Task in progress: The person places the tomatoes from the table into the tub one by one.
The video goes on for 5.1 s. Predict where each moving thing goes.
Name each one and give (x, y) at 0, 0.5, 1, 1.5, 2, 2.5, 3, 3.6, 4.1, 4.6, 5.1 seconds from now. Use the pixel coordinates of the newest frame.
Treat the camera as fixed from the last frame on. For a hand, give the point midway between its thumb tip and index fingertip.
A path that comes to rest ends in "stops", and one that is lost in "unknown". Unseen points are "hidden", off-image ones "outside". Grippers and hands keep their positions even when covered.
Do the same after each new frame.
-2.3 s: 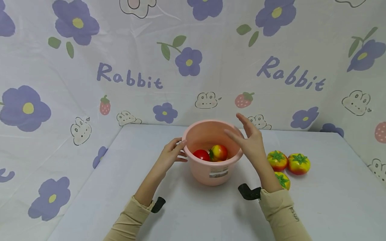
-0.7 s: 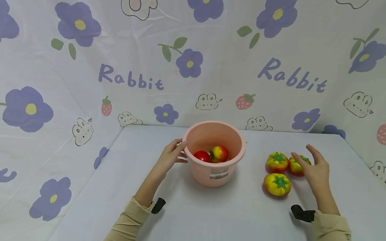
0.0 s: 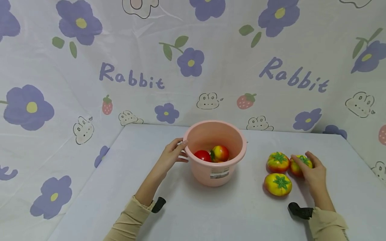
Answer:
yellow-red tomato: (301, 165) (299, 164) (299, 163) (298, 159) (296, 150) (283, 138) (264, 127) (237, 122) (217, 125) (209, 131) (209, 136)
right hand: (295, 151) (293, 150) (291, 150) (290, 145) (288, 137) (275, 125) (256, 116) (231, 113) (212, 116) (204, 124) (204, 129)

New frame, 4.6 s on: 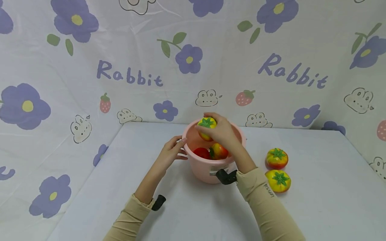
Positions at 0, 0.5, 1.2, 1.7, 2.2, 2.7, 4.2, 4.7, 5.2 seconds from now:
yellow-red tomato: (208, 129) (208, 134) (207, 150) hidden hidden hidden hidden hidden hidden
yellow-red tomato: (277, 181) (277, 181) (277, 181) (277, 181) (277, 181) (277, 181) (276, 181) (279, 179) (281, 165)
right hand: (203, 121) (203, 126) (203, 125) (210, 120) (229, 119) (247, 128) (274, 160) (276, 159) (273, 146)

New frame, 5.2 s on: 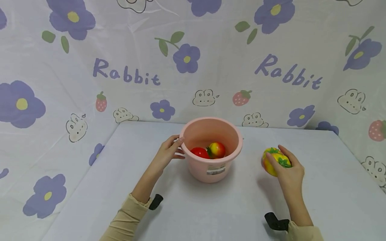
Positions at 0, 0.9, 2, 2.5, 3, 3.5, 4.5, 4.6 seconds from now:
yellow-red tomato: (277, 164) (254, 134) (221, 130) (215, 136) (216, 148) stops
right hand: (270, 146) (246, 120) (215, 117) (210, 124) (210, 122) (223, 117) (268, 134) (270, 135)

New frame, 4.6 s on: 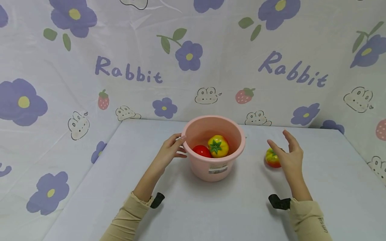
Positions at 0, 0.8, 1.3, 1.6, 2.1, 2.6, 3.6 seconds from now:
yellow-red tomato: (273, 158) (275, 157) (273, 156) (271, 151) (267, 140) (258, 128) (222, 119)
right hand: (273, 134) (272, 143) (266, 144) (265, 140) (261, 129) (253, 120) (216, 111)

